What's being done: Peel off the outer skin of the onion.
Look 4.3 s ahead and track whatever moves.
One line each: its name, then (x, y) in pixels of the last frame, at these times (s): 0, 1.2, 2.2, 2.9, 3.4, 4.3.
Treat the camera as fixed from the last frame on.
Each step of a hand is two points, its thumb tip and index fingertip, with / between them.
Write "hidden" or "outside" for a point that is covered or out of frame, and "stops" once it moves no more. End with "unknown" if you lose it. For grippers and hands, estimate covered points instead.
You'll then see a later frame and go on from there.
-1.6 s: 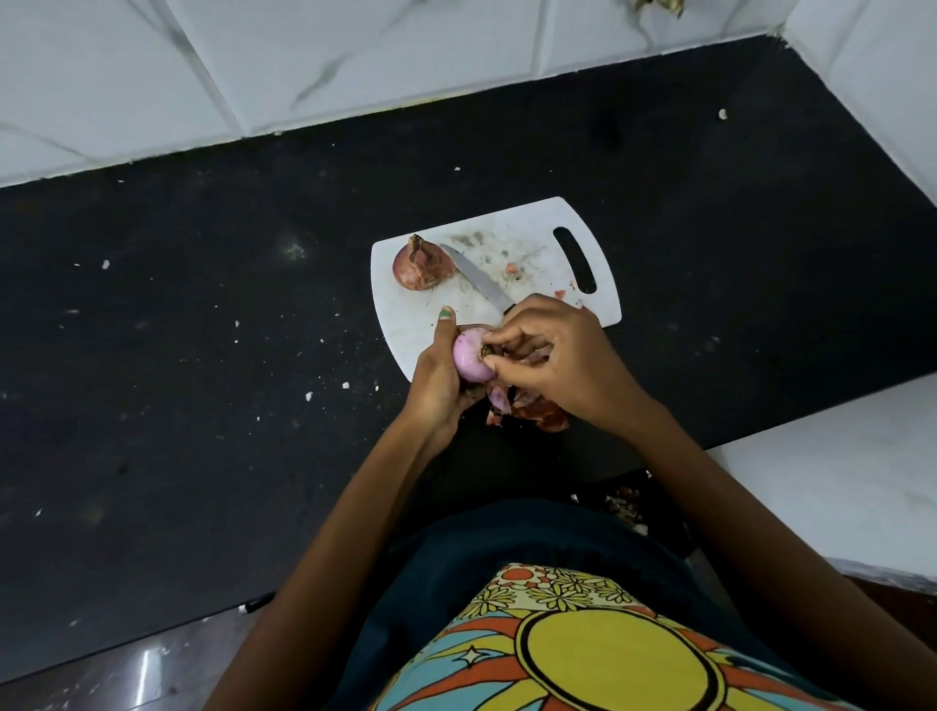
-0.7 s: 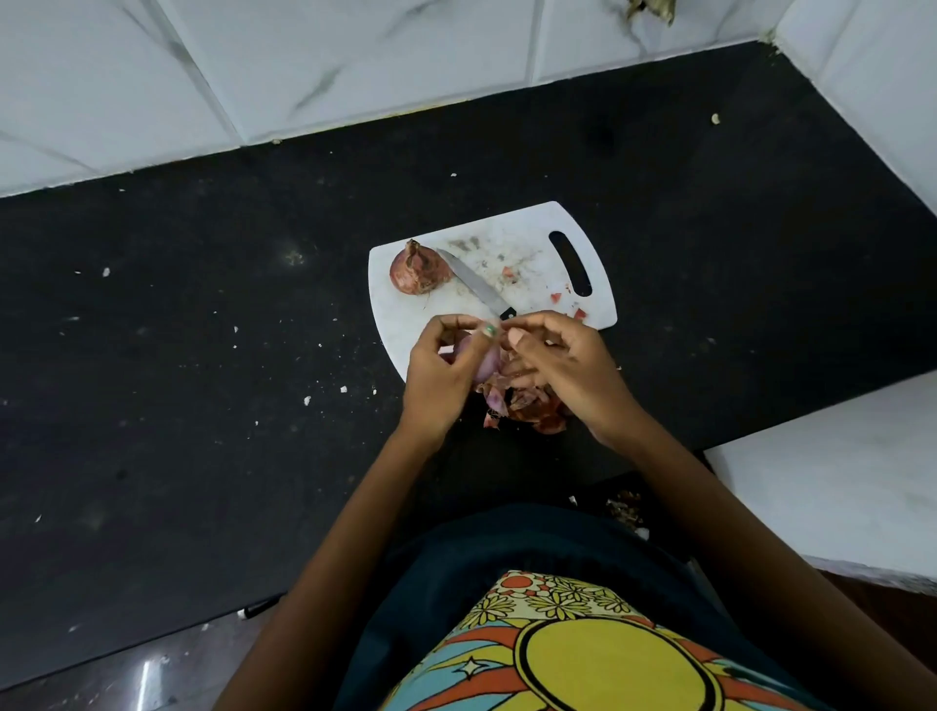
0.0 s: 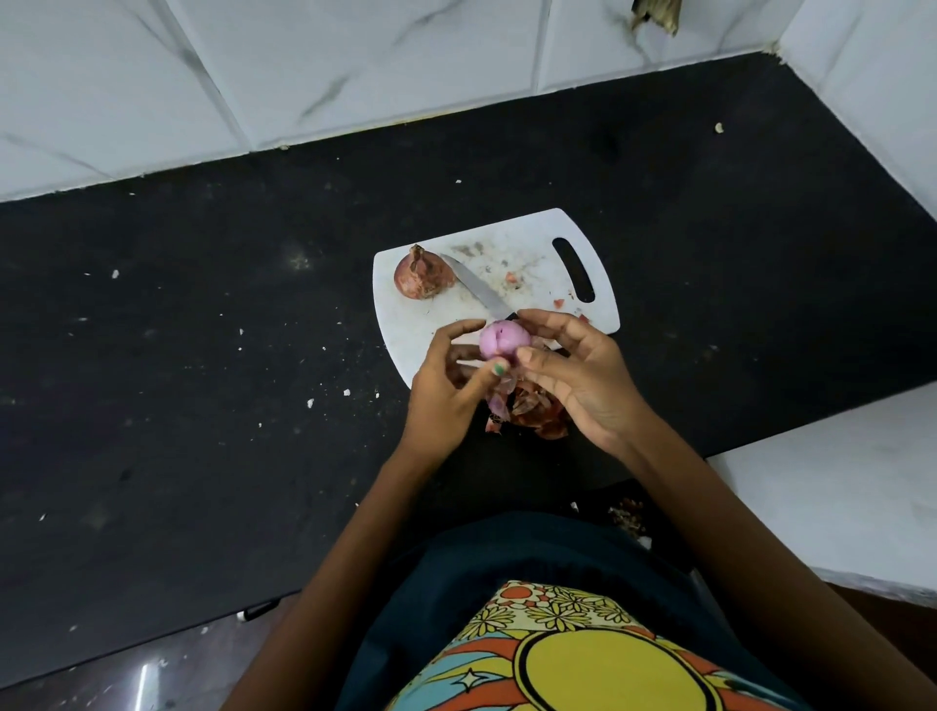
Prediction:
small peeled purple onion: (504, 343) (487, 335) (485, 339) (487, 335) (481, 349) (456, 309)
left hand: (508, 358)/(486, 325) (511, 360)/(485, 313) (491, 335)/(495, 309) (474, 333)/(497, 302) (455, 342)/(492, 318) (413, 332)/(418, 300)
right hand: (517, 359)/(519, 319) (502, 341)/(504, 315) (507, 333)/(507, 332) (534, 341)/(528, 330) (524, 360)/(517, 353) (451, 329)/(458, 285)

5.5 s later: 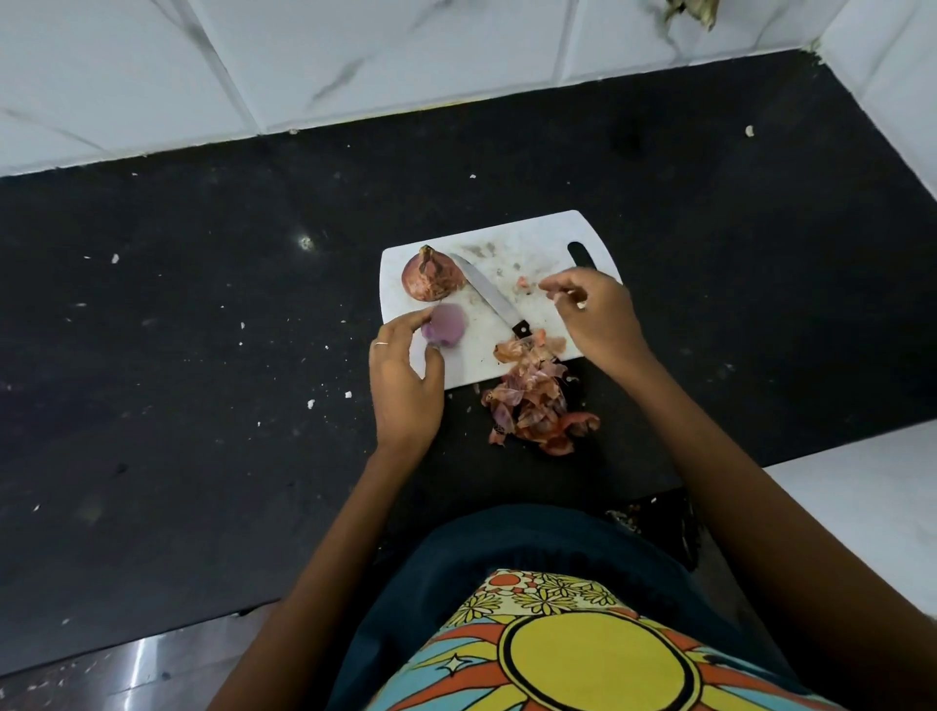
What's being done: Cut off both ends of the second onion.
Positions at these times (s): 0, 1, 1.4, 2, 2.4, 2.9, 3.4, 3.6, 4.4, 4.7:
onion with reddish-brown skin: (430, 274) (430, 274) (430, 274) (444, 271) (488, 242) (517, 294) (517, 289) (524, 284) stops
knife with black handle: (505, 309) (505, 309) (505, 309) (505, 309) (505, 309) (544, 321) (554, 291) (564, 270) (569, 266) (564, 283)
pile of onion peels: (534, 400) (564, 432) (540, 424) stops
left hand: (429, 346)/(428, 311) (566, 410)/(567, 374) (510, 339)/(521, 317) (442, 286)/(436, 241) (509, 250)/(472, 211) (534, 303)/(498, 267) (530, 297)/(500, 266) (540, 293)/(506, 265) (531, 302)/(502, 244) (534, 301)/(505, 245)
right hand: (561, 294)/(540, 286) (581, 365)/(589, 332) (555, 307)/(552, 297) (458, 280)/(444, 250) (524, 243)/(500, 211) (560, 332)/(551, 292) (563, 319)/(563, 314) (562, 294)/(567, 305) (570, 280)/(564, 278) (573, 299)/(561, 318)

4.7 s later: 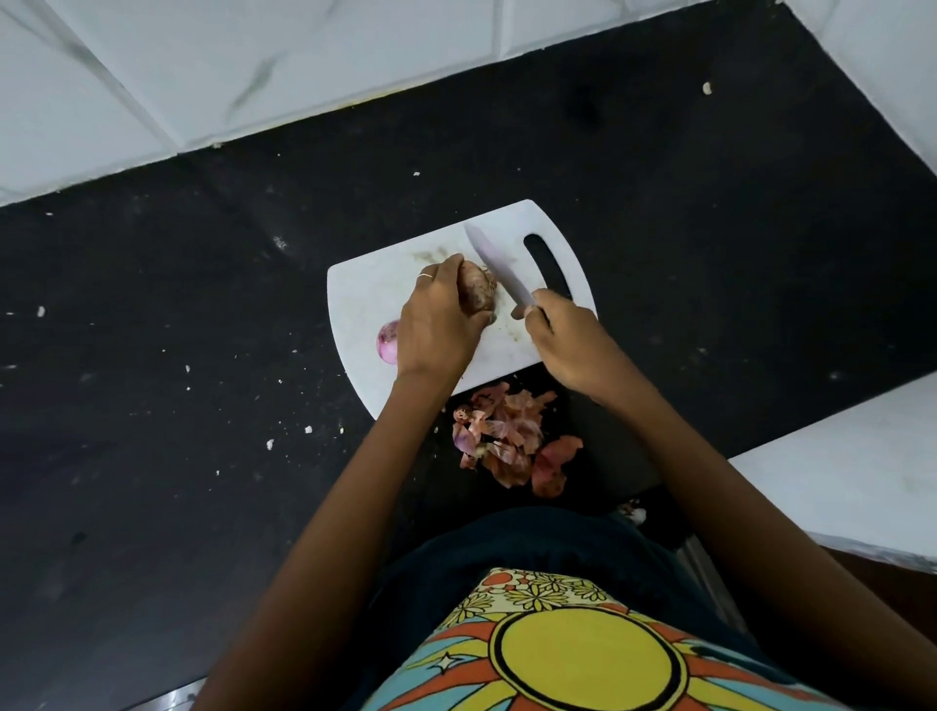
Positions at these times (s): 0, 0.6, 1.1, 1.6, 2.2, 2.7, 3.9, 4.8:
onion with reddish-brown skin: (474, 287) (470, 286) (473, 285) (472, 286) (475, 286) (482, 291) (480, 291) (494, 306)
knife with black handle: (517, 290) (498, 289) (494, 280) (490, 275) (504, 294) (508, 295) (509, 293) (519, 312)
left hand: (490, 309)/(453, 252) (491, 308)/(456, 256) (490, 308)/(466, 265) (487, 304)/(465, 259) (489, 308)/(469, 264) (492, 312)/(471, 255) (498, 303)/(464, 262) (515, 329)/(482, 280)
right hand: (529, 306)/(519, 326) (521, 326)/(518, 318) (518, 315)/(513, 308) (511, 312)/(508, 300) (530, 341)/(524, 327) (529, 340)/(526, 324) (542, 337)/(534, 320) (538, 344)/(535, 322)

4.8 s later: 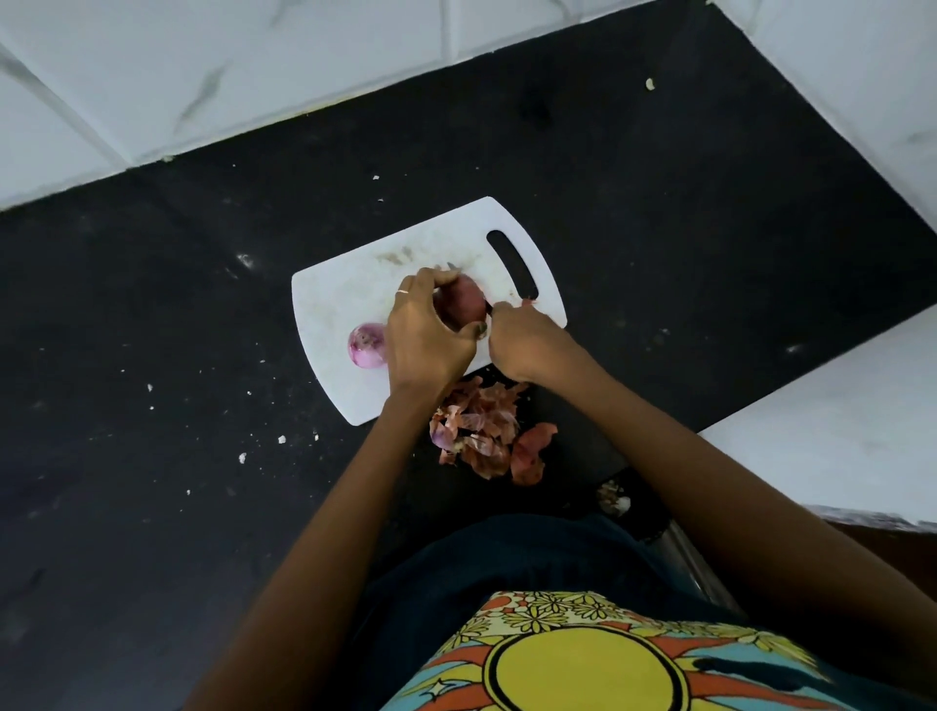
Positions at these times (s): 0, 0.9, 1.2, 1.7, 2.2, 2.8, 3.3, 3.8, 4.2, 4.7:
onion with reddish-brown skin: (461, 301) (445, 310) (446, 316) (423, 292) (441, 293) (446, 293) stops
knife with black handle: (488, 306) (494, 257) (471, 274) (510, 270) (502, 275) (498, 285) (509, 271) (481, 297) (478, 292) (477, 289)
onion root end: hidden (475, 298) (470, 311) (493, 327) (489, 379) stops
left hand: (483, 322)/(447, 276) (463, 314)/(419, 279) (461, 325)/(424, 287) (446, 294)/(408, 272) (446, 294)/(439, 283) (456, 309)/(435, 271) (468, 321)/(443, 264) (467, 316)/(430, 274) (467, 312)/(431, 272) (470, 308)/(432, 268)
right hand: (507, 335)/(503, 314) (476, 289)/(486, 274) (466, 302)/(468, 289) (484, 312)/(497, 305) (473, 286)/(476, 292) (468, 315)/(476, 288) (512, 284)/(503, 223) (502, 330)/(486, 269) (501, 330)/(481, 272) (502, 330)/(479, 274)

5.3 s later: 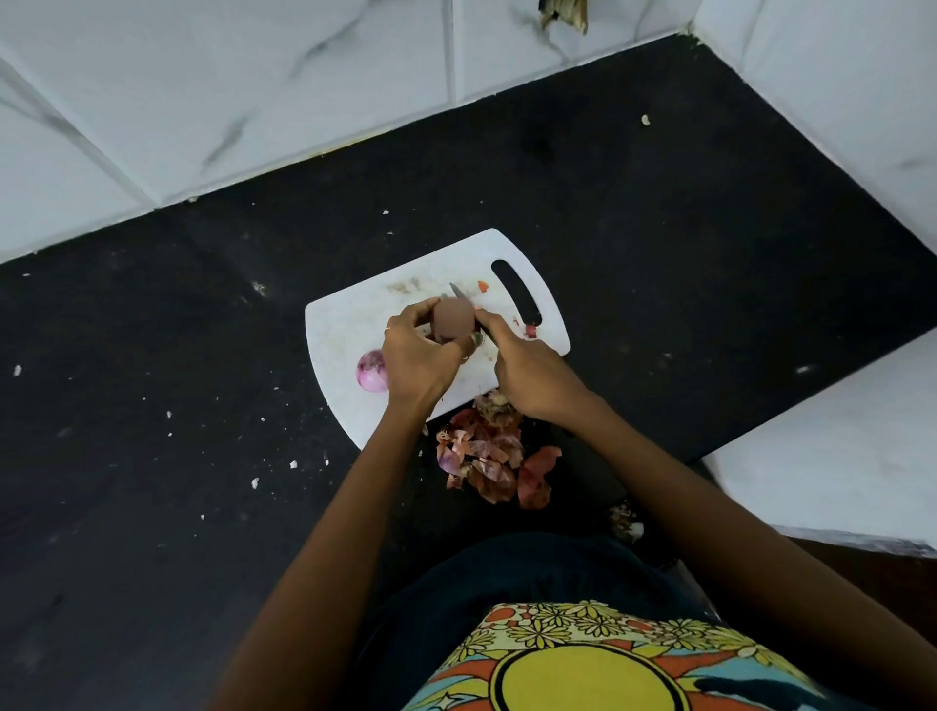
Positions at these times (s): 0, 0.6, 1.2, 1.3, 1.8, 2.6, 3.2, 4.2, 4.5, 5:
onion with reddish-brown skin: (454, 320) (453, 318) (450, 334) (452, 337) (451, 342) (433, 331) (439, 333) (448, 336) stops
knife with black handle: (468, 303) (486, 340) (525, 317) (514, 313) (505, 310) (523, 307) (533, 298) (501, 310) (503, 308) (486, 327)
left hand: (472, 339)/(437, 301) (470, 332)/(432, 298) (475, 348)/(433, 305) (476, 355)/(435, 310) (483, 356)/(434, 314) (462, 354)/(428, 314) (469, 359)/(429, 307) (469, 357)/(433, 305) (480, 359)/(443, 305) (480, 360)/(442, 308)
right hand: (502, 353)/(475, 302) (516, 391)/(489, 332) (510, 332)/(517, 350) (489, 328)/(494, 331) (477, 324)/(483, 328) (498, 312)/(491, 327) (520, 307)/(517, 321) (470, 327)/(468, 311) (513, 320)/(499, 341) (498, 354)/(499, 358)

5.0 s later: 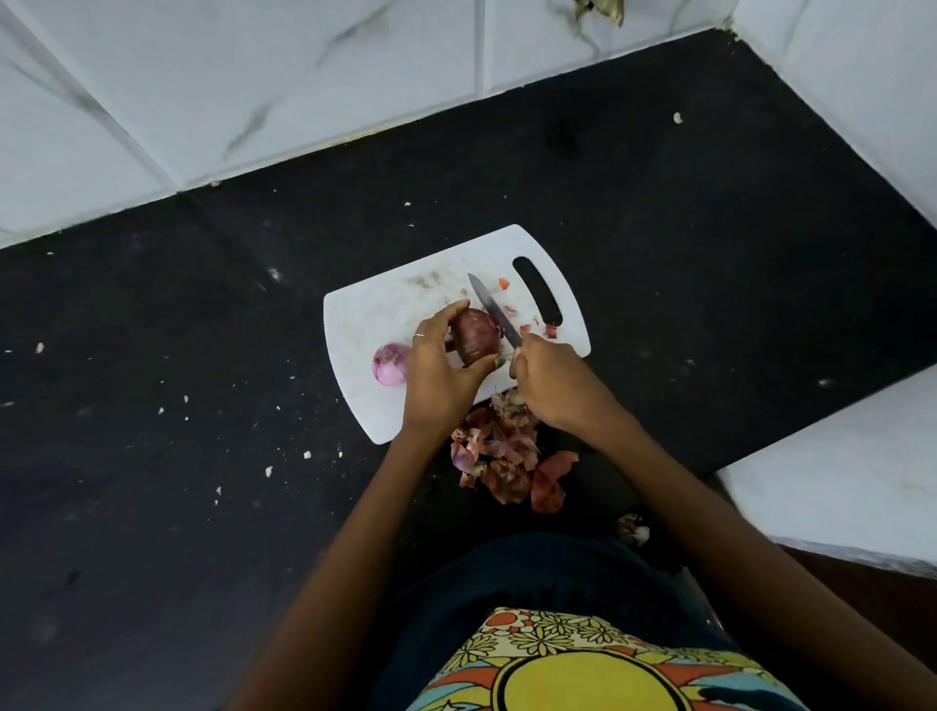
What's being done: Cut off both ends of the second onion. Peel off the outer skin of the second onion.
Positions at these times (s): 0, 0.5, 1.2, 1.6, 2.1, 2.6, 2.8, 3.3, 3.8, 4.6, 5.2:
onion with reddish-brown skin: (474, 336) (476, 333) (482, 333) (477, 331) (478, 327) (470, 321) (471, 322) (464, 328) (460, 329) (453, 324) (447, 322)
knife with black handle: (507, 325) (498, 315) (503, 323) (502, 324) (511, 340) (507, 324) (523, 315) (524, 311) (560, 310) (549, 298) (559, 311)
left hand: (499, 359)/(462, 304) (502, 352)/(463, 302) (510, 354)/(472, 305) (507, 349)/(469, 307) (502, 340)/(465, 307) (495, 324)/(455, 296) (476, 329)/(452, 294) (491, 332)/(447, 304) (482, 331)/(456, 304) (446, 311)/(442, 298) (441, 312)/(440, 293)
right hand: (518, 354)/(519, 357) (515, 357)/(516, 343) (520, 373)/(521, 357) (523, 367)/(520, 351) (527, 382)/(522, 368) (515, 359)/(518, 361) (509, 334)/(510, 339) (498, 334)/(497, 324) (540, 329)/(536, 330) (555, 309)/(564, 292) (475, 352)/(464, 319)

